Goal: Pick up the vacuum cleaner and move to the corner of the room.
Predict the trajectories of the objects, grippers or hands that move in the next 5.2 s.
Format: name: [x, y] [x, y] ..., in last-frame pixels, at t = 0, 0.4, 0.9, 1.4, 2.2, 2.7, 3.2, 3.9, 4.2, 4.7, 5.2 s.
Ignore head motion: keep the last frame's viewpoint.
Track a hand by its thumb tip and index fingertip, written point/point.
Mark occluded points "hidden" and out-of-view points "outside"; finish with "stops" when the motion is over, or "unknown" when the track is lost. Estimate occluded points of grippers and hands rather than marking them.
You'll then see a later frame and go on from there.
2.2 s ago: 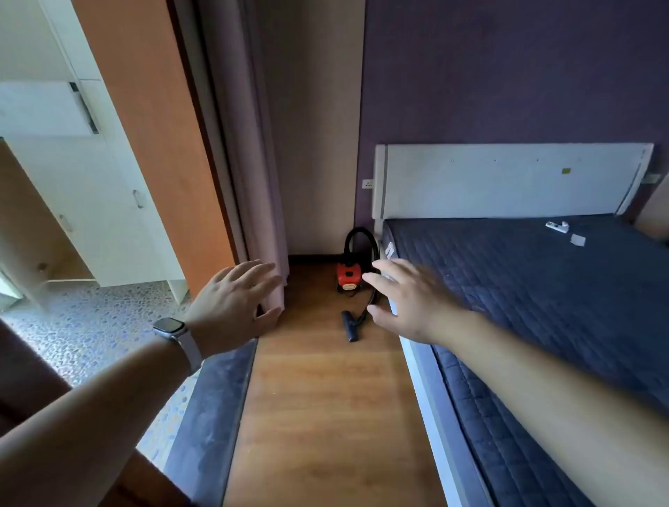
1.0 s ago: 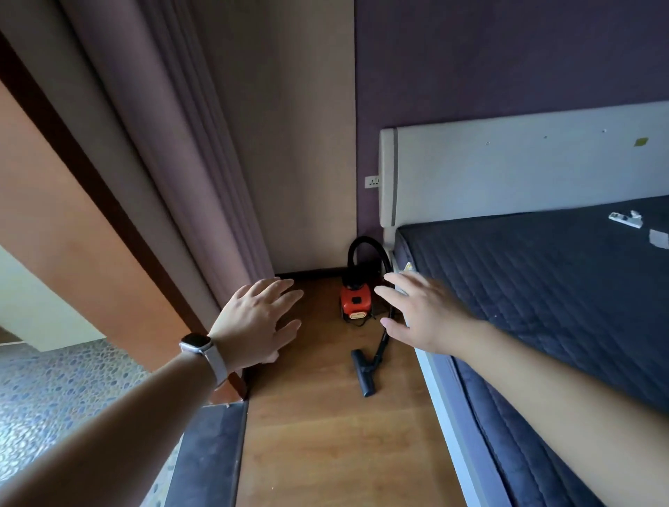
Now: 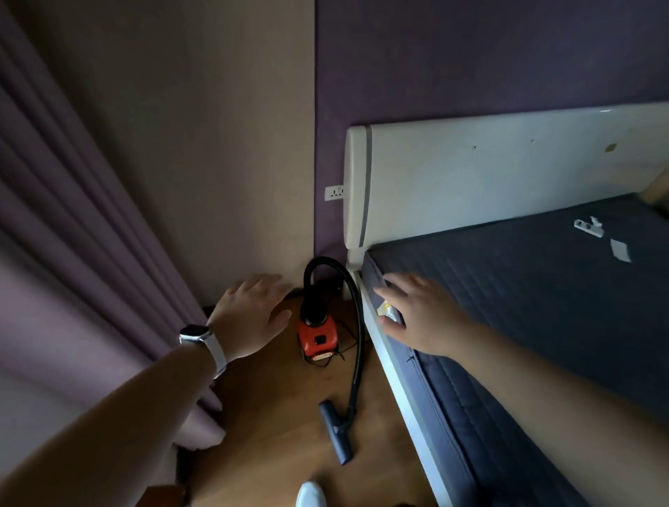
red and black vacuum cleaner with hose: [318, 330] [318, 330] [318, 330] [318, 330] [326, 337] [306, 316] [324, 333] [319, 331] [321, 336] [321, 342] [312, 334]
black power cord with plug: [346, 343] [346, 343] [346, 343] [346, 343] [346, 343] [348, 330] [349, 318] [333, 309] stops
left hand: [288, 312]/[287, 287] [298, 277]/[294, 262] [333, 239]/[325, 238] [324, 279]/[320, 279] [344, 309]/[343, 305] unknown
right hand: [384, 320]/[384, 298] [375, 270]/[375, 249] [375, 238]/[372, 226] [352, 279]/[354, 269] [345, 290]/[350, 283] [345, 289]/[348, 286] [346, 289]/[348, 283] [340, 298]/[341, 292] [338, 305]/[341, 302] [343, 330]/[347, 327] [341, 305]/[344, 303]

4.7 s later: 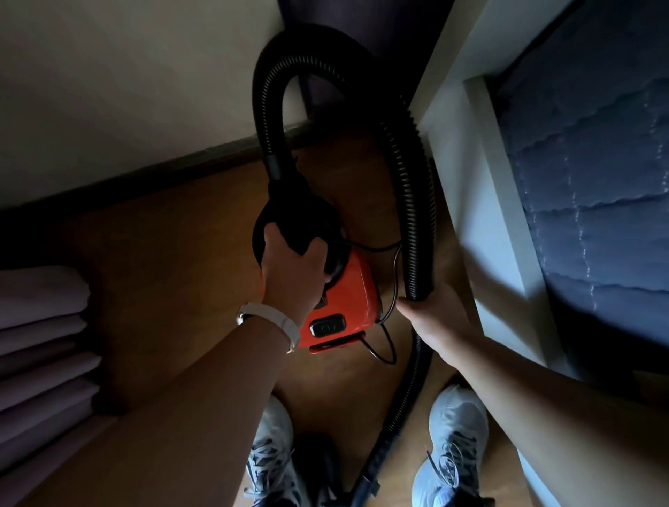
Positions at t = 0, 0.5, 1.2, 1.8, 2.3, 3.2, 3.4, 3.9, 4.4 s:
red and black vacuum cleaner with hose: [332, 287] [293, 324] hidden hidden hidden hidden hidden hidden hidden
black power cord with plug: [383, 249] [372, 303] hidden hidden hidden hidden hidden hidden hidden
left hand: [315, 238]/[301, 224] [274, 251]/[258, 233] unknown
right hand: [398, 304]/[413, 302] [415, 305]/[432, 308] unknown

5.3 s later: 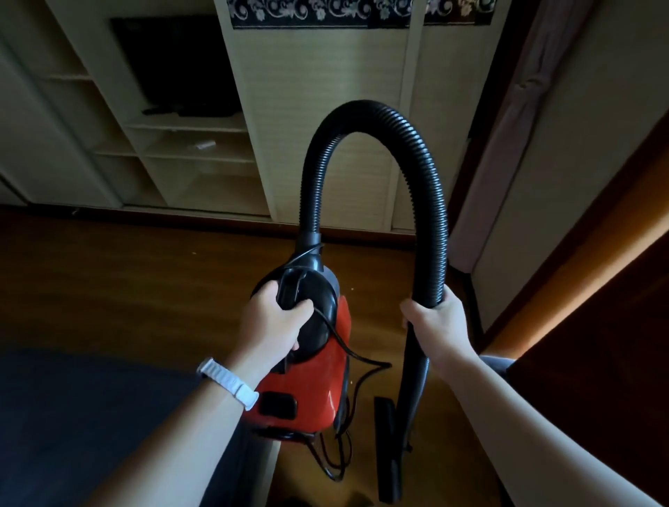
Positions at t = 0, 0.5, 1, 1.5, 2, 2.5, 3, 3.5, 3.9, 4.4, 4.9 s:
red and black vacuum cleaner with hose: [305, 359] [303, 264] [282, 193] [277, 164] [231, 153] [152, 147] [109, 142] [85, 128] [45, 141] outside outside
black power cord with plug: [368, 361] [344, 268] [315, 195] [302, 162] [255, 147] [177, 142] [133, 138] [104, 123] [64, 134] outside outside
left hand: [303, 301]/[294, 303] [305, 228]/[297, 233] [285, 170]/[279, 173] [271, 149]/[268, 153] [217, 138]/[214, 143] [140, 135]/[136, 136] [92, 133]/[88, 135] [61, 122]/[57, 122] [21, 133]/[18, 135] outside outside
right hand: [406, 309]/[417, 307] [381, 224]/[386, 220] [343, 163]/[347, 160] [309, 131]/[313, 130] [256, 120]/[260, 120] [177, 109]/[180, 107] [128, 107]/[129, 106] [90, 101]/[91, 99] [51, 110]/[54, 109] outside outside

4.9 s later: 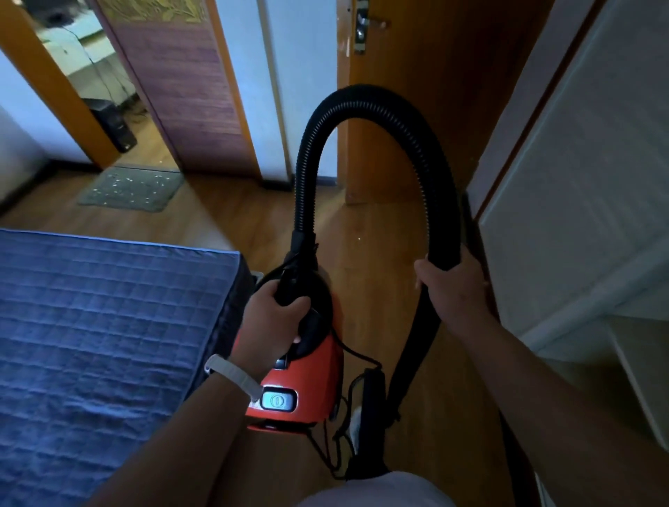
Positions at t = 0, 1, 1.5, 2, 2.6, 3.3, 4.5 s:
red and black vacuum cleaner with hose: [301, 353] [283, 183] [269, 138] [277, 103] [238, 88] [168, 64] [57, 80]
black power cord with plug: [362, 356] [320, 185] [300, 140] [302, 106] [259, 89] [189, 64] [75, 76]
left hand: [303, 299]/[301, 299] [276, 159]/[273, 162] [267, 119]/[264, 118] [266, 89]/[263, 91] [225, 77]/[223, 81] [156, 54]/[152, 54] [37, 73]/[33, 75]
right hand: [417, 269]/[421, 272] [341, 128]/[346, 129] [325, 96]/[329, 98] [311, 71]/[313, 70] [264, 54]/[266, 53] [194, 35]/[194, 30] [62, 50]/[66, 51]

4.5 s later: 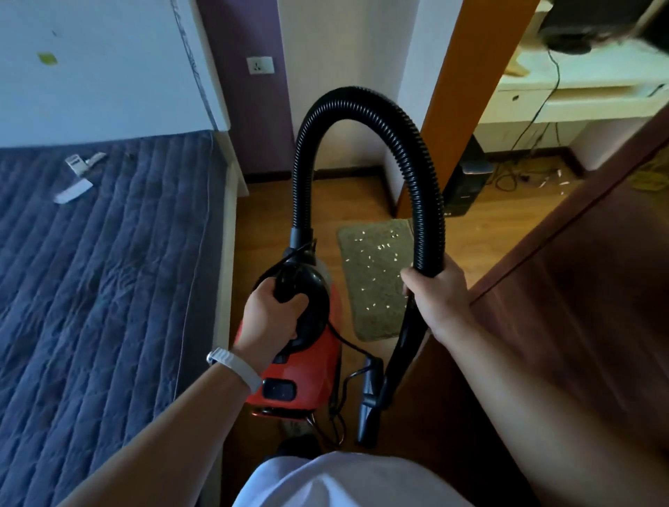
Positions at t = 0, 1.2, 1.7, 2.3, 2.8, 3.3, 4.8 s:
red and black vacuum cleaner with hose: [300, 348] [235, 156] [242, 115] [252, 87] [282, 85] [300, 109] [328, 186]
black power cord with plug: [353, 347] [267, 123] [259, 87] [266, 68] [297, 70] [313, 95] [337, 189]
left hand: [300, 293]/[294, 287] [228, 94]/[226, 94] [238, 65]/[237, 66] [262, 48]/[260, 48] [294, 47]/[292, 47] [313, 80]/[314, 79] [338, 170]/[337, 170]
right hand: [405, 275]/[411, 279] [294, 85]/[303, 89] [293, 56]/[299, 55] [308, 40]/[309, 34] [335, 49]/[338, 47] [345, 82]/[350, 79] [364, 179]/[366, 178]

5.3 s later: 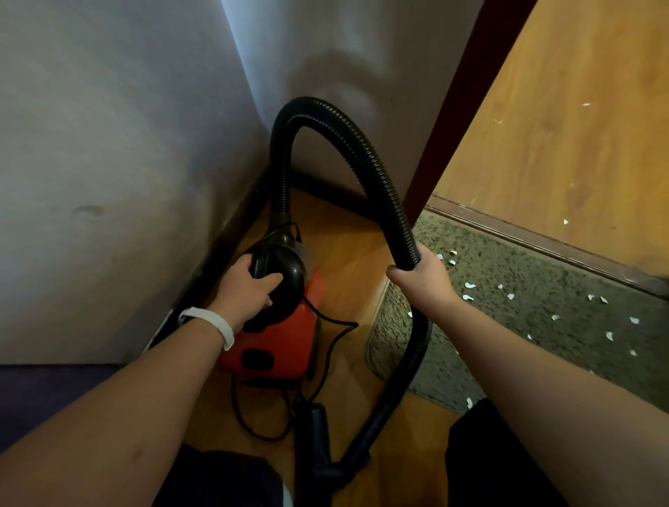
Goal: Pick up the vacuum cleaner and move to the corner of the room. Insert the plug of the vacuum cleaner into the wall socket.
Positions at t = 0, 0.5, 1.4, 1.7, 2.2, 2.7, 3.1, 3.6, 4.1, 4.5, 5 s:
red and black vacuum cleaner with hose: [278, 321] [269, 321] [248, 343] stops
black power cord with plug: [338, 322] [326, 318] [223, 282] [189, 320] [154, 365] [144, 347] [153, 328] [150, 320] outside hidden hidden
left hand: [278, 272]/[272, 264] [272, 276]/[249, 270] [221, 268]/[187, 298] [162, 313]/[123, 353] [87, 395]/[46, 439] [131, 392]/[117, 388] [79, 361]/[43, 355] [110, 354]/[113, 390] [28, 458]/[20, 506] outside unknown
right hand: [391, 274]/[402, 265] [399, 248]/[417, 231] [225, 287]/[223, 284] [211, 303]/[200, 291] [209, 346]/[219, 339] [180, 307]/[199, 328] [143, 320]/[172, 340] [173, 268]/[178, 262] outside unknown

